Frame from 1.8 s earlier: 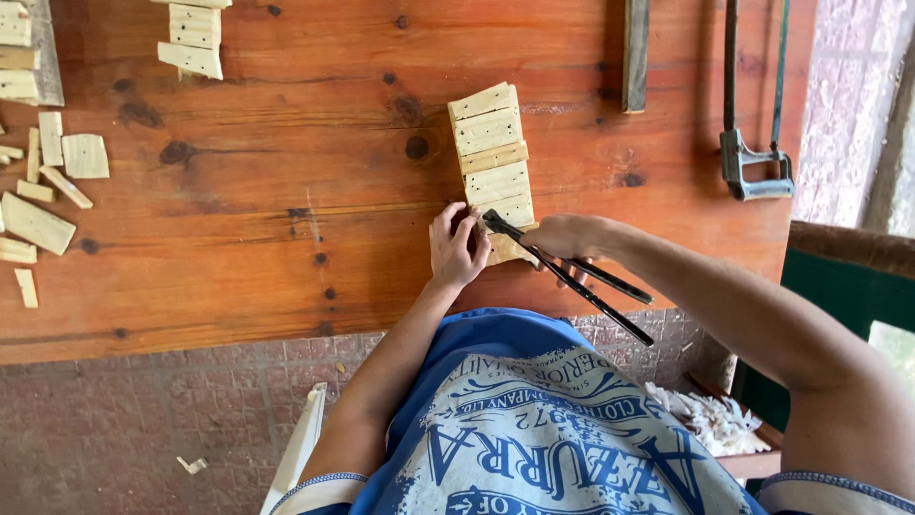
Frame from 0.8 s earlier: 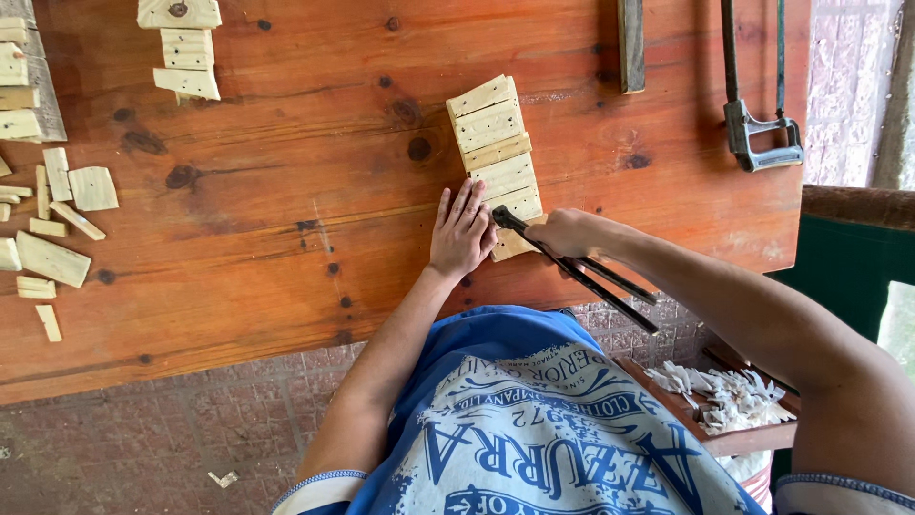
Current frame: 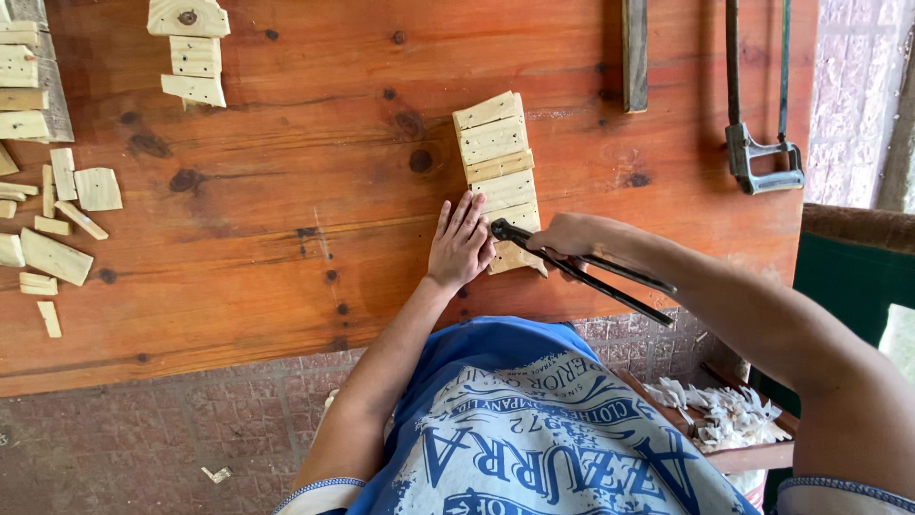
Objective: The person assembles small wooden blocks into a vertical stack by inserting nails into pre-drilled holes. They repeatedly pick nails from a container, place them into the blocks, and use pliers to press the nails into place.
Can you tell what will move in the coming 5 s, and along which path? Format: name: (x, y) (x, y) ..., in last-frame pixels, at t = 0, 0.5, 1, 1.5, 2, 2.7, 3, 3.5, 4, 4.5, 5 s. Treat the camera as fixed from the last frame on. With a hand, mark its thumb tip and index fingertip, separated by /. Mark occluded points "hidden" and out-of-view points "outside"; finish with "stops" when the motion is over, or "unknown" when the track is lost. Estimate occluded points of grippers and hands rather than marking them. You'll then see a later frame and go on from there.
long black pincer pliers: (570, 262) (537, 280) (553, 283) (544, 282) (548, 283) (570, 288) (596, 294) (615, 298) (599, 263) (620, 223) (587, 192)
small metal nail: hidden hidden hidden hidden hidden hidden (515, 229) (529, 231) (491, 173) (476, 64) outside
left hand: (489, 236)/(487, 219) (491, 238)/(489, 213) (487, 238)/(486, 216) (486, 239)/(487, 215) (486, 238)/(488, 214) (484, 239)/(487, 216) (493, 232)/(499, 210) (531, 226)/(533, 226) (495, 177)/(500, 181) (467, 71)/(471, 68) outside
right hand: (529, 247)/(563, 257) (496, 257)/(524, 274) (520, 262)/(541, 277) (513, 263)/(527, 277) (514, 257)/(533, 274) (545, 274)/(552, 295) (566, 280)/(598, 304) (594, 282)/(631, 305) (581, 262)/(577, 265) (598, 209)/(617, 208) (572, 189)/(575, 194)

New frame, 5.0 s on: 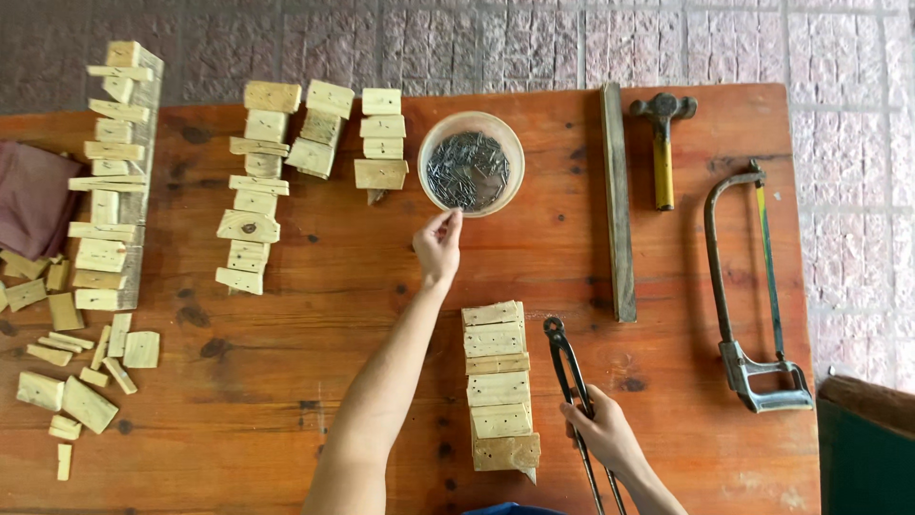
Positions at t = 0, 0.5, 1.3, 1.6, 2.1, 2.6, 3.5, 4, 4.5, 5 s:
long black pincer pliers: (579, 409) (580, 415) (589, 488) (597, 511) (591, 506) (596, 495) (592, 501) (595, 507) outside (597, 501)
stack of nailed wooden blocks: (499, 385) (499, 385) (499, 385) (499, 385) (508, 398) (507, 409) stops
left hand: (460, 214)/(462, 211) (464, 226)/(461, 216) (486, 326)/(479, 303) (484, 338)/(470, 312) (489, 362)/(474, 329) (504, 400)/(480, 364) (492, 404)/(485, 386) (495, 410)/(490, 394) (494, 408)/(493, 395) (510, 398)/(490, 367)
right hand: (564, 405)/(567, 408) (565, 405)/(568, 414) (583, 490)/(573, 453) outside/(585, 467) outside/(577, 466) (582, 487)/(576, 478) (598, 482)/(571, 485) (590, 493)/(574, 498) (584, 509)/(577, 482) (584, 502)/(578, 463)

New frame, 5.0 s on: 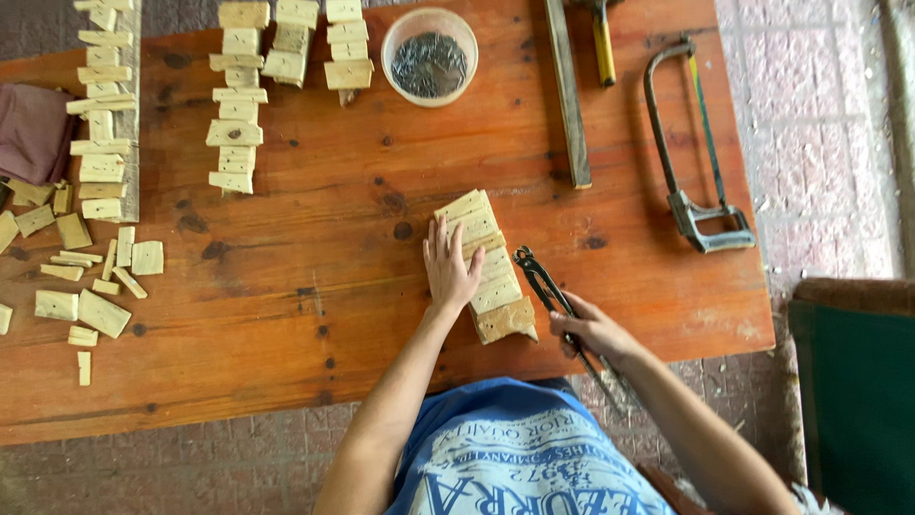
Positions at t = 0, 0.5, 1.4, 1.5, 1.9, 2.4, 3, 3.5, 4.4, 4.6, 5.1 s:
long black pincer pliers: (565, 319) (572, 314) (557, 297) (557, 294) (543, 297) (551, 283) (522, 301) (539, 290) (573, 266) (562, 275) (581, 258)
right hand: (553, 317)/(547, 295) (563, 315)/(547, 293) (543, 286)/(542, 289) (544, 283)/(543, 288) (525, 287)/(528, 295) (524, 274)/(527, 278) (505, 282)/(507, 288) (516, 278)/(520, 287) (540, 262)/(536, 265) (531, 273)/(532, 277) (552, 258)/(550, 268)

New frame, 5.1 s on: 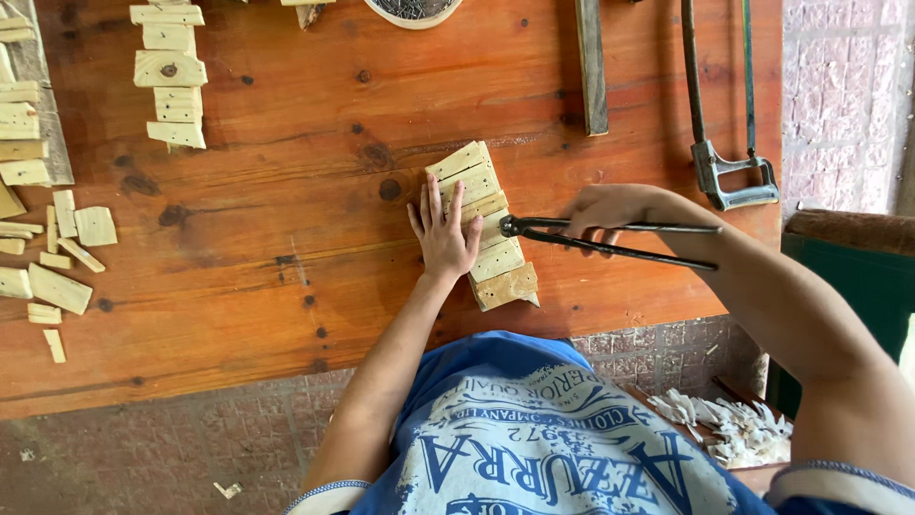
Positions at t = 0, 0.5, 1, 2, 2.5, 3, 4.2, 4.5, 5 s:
long black pincer pliers: (599, 236) (616, 254) (607, 272) (546, 250) (525, 222) (524, 227) (545, 271) (558, 297) (558, 320)
small metal nail: hidden (506, 222) (500, 225) (425, 63) (413, 16) hidden hidden hidden hidden
left hand: (480, 215)/(460, 180) (480, 225)/(465, 188) (497, 227)/(502, 223) (419, 68)/(422, 66) (418, 25)/(420, 30) (412, 14)/(416, 26) (425, 195)/(426, 188) (454, 249)/(450, 235) (468, 264)/(463, 245)
right hand: (567, 236)/(563, 244) (594, 252)/(567, 248) (593, 272)/(563, 260) (529, 245)/(513, 233) (527, 233)/(502, 216) (526, 239)/(501, 225) (540, 277)/(515, 250) (547, 295)/(521, 266) (545, 321)/(531, 286)

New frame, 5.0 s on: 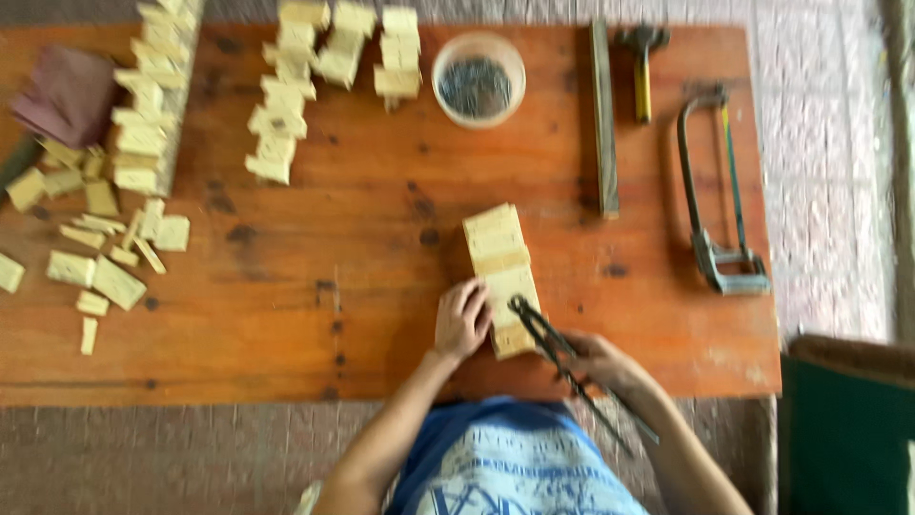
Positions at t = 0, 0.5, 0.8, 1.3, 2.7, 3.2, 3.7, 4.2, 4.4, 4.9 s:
long black pincer pliers: (572, 366) (580, 364) (564, 343) (563, 336) (556, 324) (535, 331) (531, 318) (547, 332) (550, 341) (543, 335)
right hand: (560, 364)/(547, 334) (578, 367)/(555, 332) (561, 346)/(535, 317) (550, 334)/(531, 313) (535, 313)/(524, 305) (515, 314)/(511, 309) (503, 304)/(501, 302) (517, 320)/(513, 314) (518, 323)/(510, 310) (511, 322)/(504, 304)

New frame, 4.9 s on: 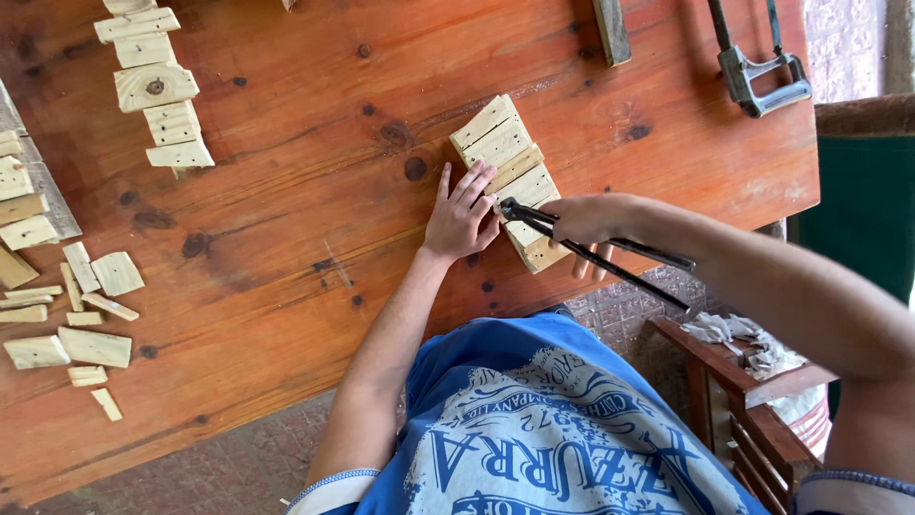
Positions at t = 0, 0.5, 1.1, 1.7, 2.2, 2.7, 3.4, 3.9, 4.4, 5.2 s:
long black pincer pliers: (590, 243) (577, 244) (580, 243) (579, 238) (592, 234) (603, 220) (604, 233) (621, 248) (613, 239) (558, 208)
small metal nail: hidden hidden hidden hidden hidden hidden hidden (512, 201) (504, 189) (454, 115)
left hand: (499, 215)/(496, 196) (498, 214)/(497, 195) (499, 213)/(498, 195) (500, 208)/(498, 195) (502, 207)/(496, 195) (501, 206)/(496, 195) (498, 206)/(496, 196) (507, 208)/(510, 193) (504, 196)/(503, 191) (451, 124)/(462, 123)
right hand: (552, 243)/(531, 219) (548, 236)/(543, 239) (544, 233)/(549, 238) (543, 223)/(541, 234) (552, 225)/(542, 226) (560, 216)/(548, 220) (564, 224)/(543, 215) (597, 240)/(567, 222) (591, 232)/(556, 209) (552, 229)/(539, 201)

